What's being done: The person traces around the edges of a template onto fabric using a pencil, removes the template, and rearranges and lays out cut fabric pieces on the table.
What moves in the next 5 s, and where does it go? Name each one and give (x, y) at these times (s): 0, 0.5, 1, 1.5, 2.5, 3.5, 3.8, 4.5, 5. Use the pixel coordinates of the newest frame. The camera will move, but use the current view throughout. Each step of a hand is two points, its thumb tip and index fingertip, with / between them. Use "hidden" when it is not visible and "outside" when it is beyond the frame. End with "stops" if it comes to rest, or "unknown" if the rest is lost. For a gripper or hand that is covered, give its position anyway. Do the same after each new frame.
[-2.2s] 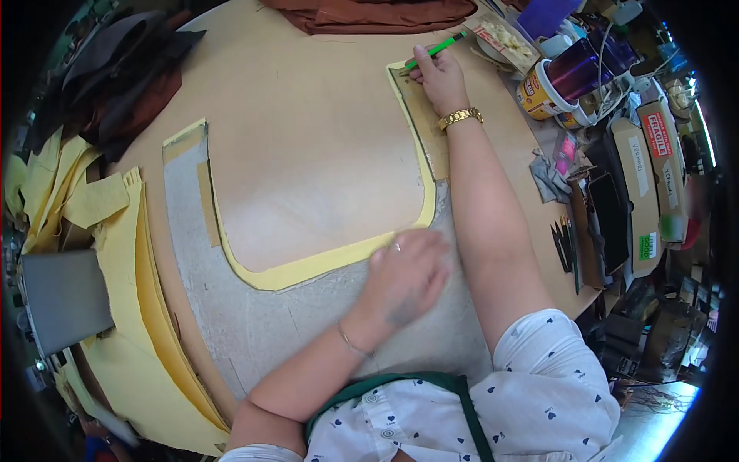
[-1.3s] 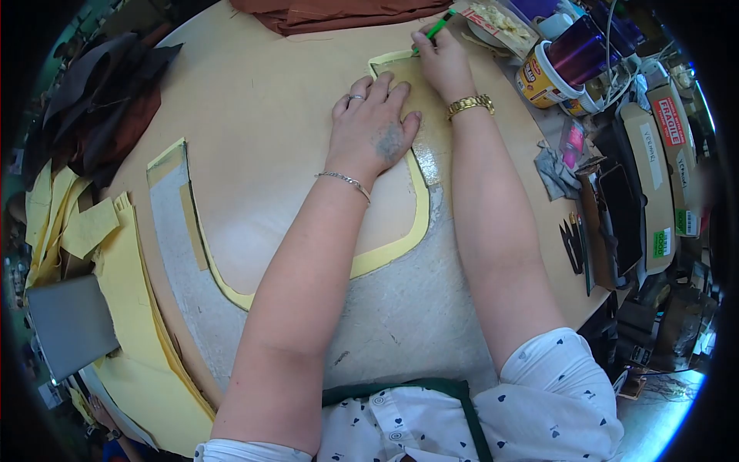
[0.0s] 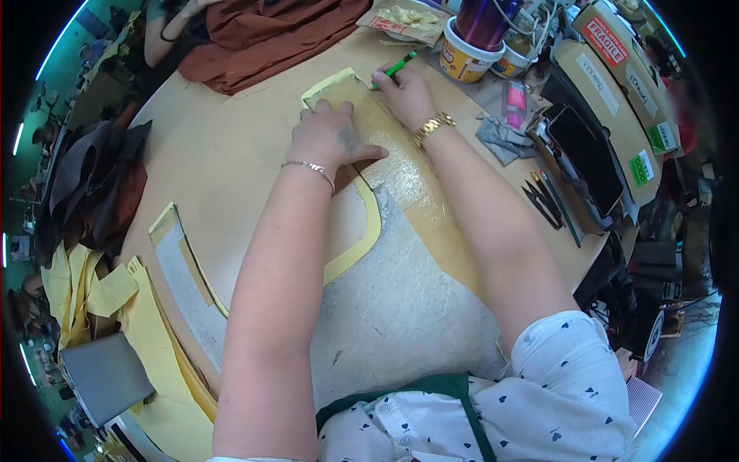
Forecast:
green pen: (395, 69) (398, 72) (466, 162) (526, 252) (528, 284) (526, 270) (577, 314) (513, 257) (502, 245)
grey U-shaped template: (364, 306) (364, 306) (364, 306) (364, 306) (364, 306) (364, 306) (364, 306) (353, 332) (351, 326)
left hand: (379, 156)/(345, 109) (380, 155)/(345, 113) (423, 207)/(406, 168) (436, 245)/(418, 194) (489, 315)/(488, 279) (489, 316)/(486, 280) (487, 320)/(482, 282) (270, 424)/(243, 417) (251, 415)/(249, 407)
right hand: (376, 76)/(379, 76) (378, 86)/(383, 86) (445, 171)/(449, 168) (509, 264)/(508, 258) (516, 293)/(519, 283) (513, 282)/(514, 272) (557, 319)/(556, 310) (506, 266)/(511, 251) (492, 266)/(499, 260)

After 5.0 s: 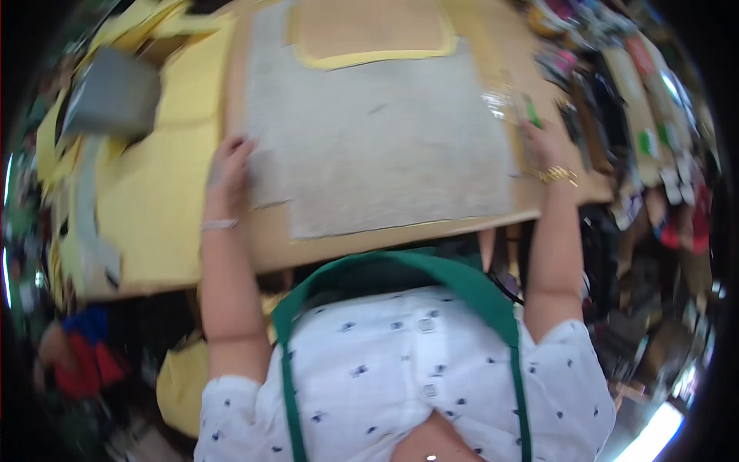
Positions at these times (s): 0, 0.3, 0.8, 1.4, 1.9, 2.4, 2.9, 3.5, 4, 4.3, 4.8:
green pen: (532, 113) (536, 121) (555, 143) (550, 134) (523, 98) (522, 93) (520, 99) (521, 101) (520, 103) (518, 102) (520, 120)
grey U-shaped template: (381, 139) (396, 150) (415, 152) (417, 147) (403, 138) (411, 118) (411, 135) (421, 161) (412, 154) (406, 157) (311, 46)
yellow bag-shaped fabric piece: (379, 57) (379, 57) (409, 65) (276, 98) (145, 291) (222, 408) (187, 402) (163, 407) stops
yellow bag-shaped fabric piece: (156, 196) (156, 196) (156, 196) (156, 196) (156, 196) (156, 196) (156, 196) (156, 204) (147, 198) (153, 160) (326, 150)
left hand: (254, 141)/(253, 141) (260, 139)/(257, 139) (276, 146)/(249, 133) (281, 143)/(266, 150) (114, 293)/(115, 269) outside (169, 390)/(162, 395) (209, 184)/(200, 190) (190, 182)/(183, 196) (127, 136)/(130, 146) (417, 145)/(412, 119)
right hand: (522, 123)/(526, 130) (527, 123)/(532, 129) (547, 146)/(557, 144) (543, 137)/(557, 135) (511, 100)/(525, 99) (512, 98)/(527, 98) (511, 103)/(525, 102) (512, 105)/(524, 106) (511, 107)/(523, 107) (511, 107)/(522, 106) (508, 121)/(505, 130)

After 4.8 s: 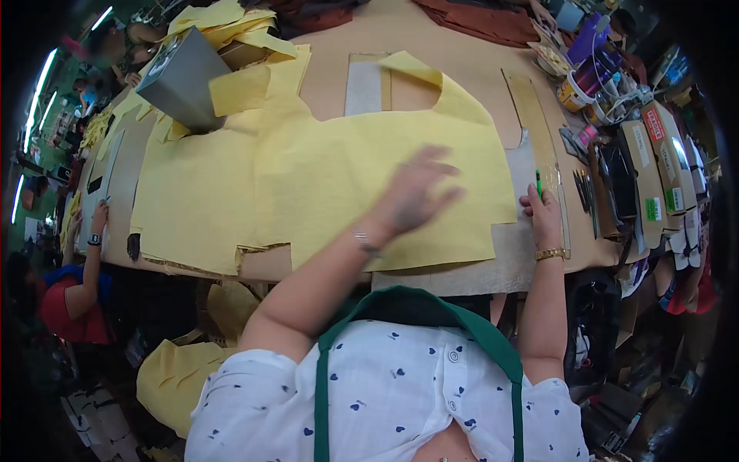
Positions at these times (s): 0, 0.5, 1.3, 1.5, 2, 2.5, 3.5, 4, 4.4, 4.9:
green pen: (539, 186) (504, 181) (543, 214) (542, 214) (544, 214) (567, 176) (666, 255) (668, 274) (670, 273) (666, 290)
grey U-shaped template: (485, 275) (485, 275) (485, 275) (485, 275) (485, 275) (521, 134) (600, 147) (637, 152) (635, 164) (614, 154)
yellow bag-shaped fabric piece: (381, 185) (390, 197) (430, 207) (427, 199) (424, 204) (426, 202) (439, 211) (476, 218) (456, 204) (423, 208)
left hand: (455, 193)/(454, 173) (295, 195)/(271, 175) (342, 69)/(337, 72) (341, 59)/(338, 56) (344, 97)/(322, 74) (359, 183)/(338, 156) (385, 122)/(364, 100) (512, 124)/(504, 117) (504, 88)/(490, 78) (335, 85)/(319, 82)
right hand: (529, 186)/(526, 195) (501, 190)/(513, 193) (531, 216)/(546, 214) (532, 216)/(546, 214) (529, 220)/(542, 214) (555, 180)/(561, 186) (660, 224)/(661, 226) (664, 238)/(667, 236) (665, 241)/(668, 240) (663, 258)/(662, 257)

